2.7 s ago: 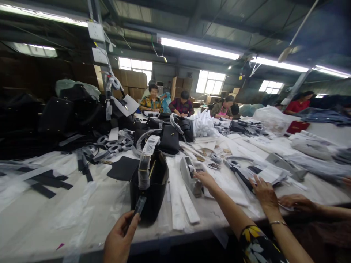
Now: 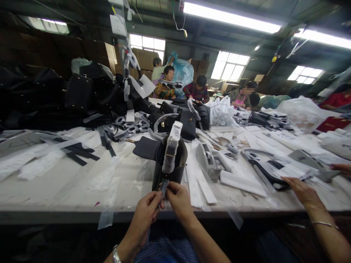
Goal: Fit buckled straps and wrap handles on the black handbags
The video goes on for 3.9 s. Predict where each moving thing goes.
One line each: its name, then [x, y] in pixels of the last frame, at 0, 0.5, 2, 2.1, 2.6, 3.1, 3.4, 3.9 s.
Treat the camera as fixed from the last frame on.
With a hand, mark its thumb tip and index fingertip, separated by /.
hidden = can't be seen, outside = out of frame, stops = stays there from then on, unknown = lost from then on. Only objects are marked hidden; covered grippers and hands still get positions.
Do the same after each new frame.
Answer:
black handbag with wrapped handle: [170, 164] [170, 165] [171, 161] [169, 161] [152, 169] [155, 164] stops
clear plastic strap sleeve: [108, 210] [108, 210] [108, 210] [108, 210] [108, 210] [108, 210] [107, 208] [111, 188]
left hand: [163, 191]/[163, 203] [164, 191]/[163, 204] [98, 176]/[103, 171] [107, 175]/[110, 166] [151, 188]/[151, 189] [136, 191]/[142, 194] [110, 192]/[106, 195] [116, 184]/[116, 183]
right hand: [162, 187]/[159, 186] [160, 188]/[157, 188] [165, 94]/[177, 101] [166, 96]/[175, 102] [160, 112]/[159, 107] [147, 185]/[149, 194] [146, 183]/[145, 191] [143, 183]/[141, 190]

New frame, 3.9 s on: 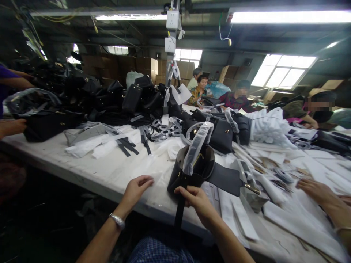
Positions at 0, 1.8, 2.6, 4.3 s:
clear plastic strap sleeve: [149, 183] [173, 174] [149, 215] [152, 216]
left hand: [154, 180]/[153, 179] [175, 175]/[176, 173] [153, 212]/[155, 213] [160, 203]/[162, 209]
right hand: [180, 187]/[176, 193] [178, 184]/[178, 193] [185, 183]/[181, 179] unknown

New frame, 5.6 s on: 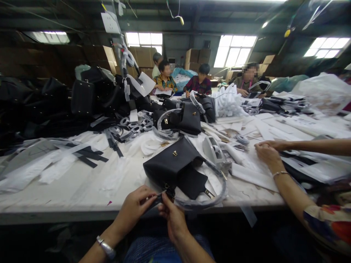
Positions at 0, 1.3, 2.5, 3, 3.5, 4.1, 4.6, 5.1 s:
black handbag with wrapped handle: [174, 167] [149, 167] hidden hidden hidden [154, 154] [152, 158] [154, 158]
clear plastic strap sleeve: [152, 204] [150, 198] hidden hidden hidden [138, 177] [137, 186] [136, 191]
left hand: [155, 197]/[158, 198] [144, 197]/[151, 189] unknown
right hand: [164, 193]/[163, 195] [155, 166]/[161, 172] [223, 151]/[224, 155] [226, 151]/[224, 154] [224, 171]/[227, 177] [136, 167]/[142, 176] [143, 175]/[144, 177] [142, 175]/[141, 178]

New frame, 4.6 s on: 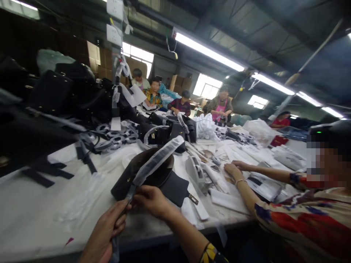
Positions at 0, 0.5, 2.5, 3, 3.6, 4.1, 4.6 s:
black handbag with wrapped handle: [144, 177] [150, 175] [151, 177] [148, 176] [151, 178] [146, 181] [129, 185]
clear plastic strap sleeve: [123, 212] [122, 218] [127, 218] [132, 213] [137, 223] [140, 213] [126, 214]
left hand: [130, 200]/[131, 205] [131, 203]/[132, 209] [131, 209]/[132, 219] [137, 203]/[139, 211] [145, 196]/[123, 171] [144, 185]/[137, 183] [131, 182]/[125, 182]
right hand: [134, 198]/[131, 200] [130, 198]/[127, 202] [155, 214]/[155, 213] [188, 148]/[181, 148] [153, 117]/[143, 123] [188, 149]/[183, 158] [203, 176]/[201, 167]

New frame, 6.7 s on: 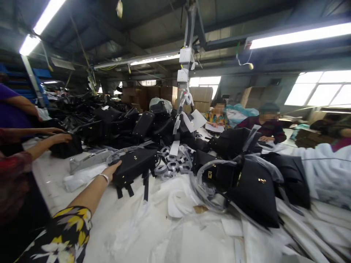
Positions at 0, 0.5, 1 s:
black handbag with gold clasp: [134, 165] [136, 157] [165, 219]
left hand: [120, 158]/[119, 159] [119, 155]/[115, 150] [115, 233]/[111, 205]

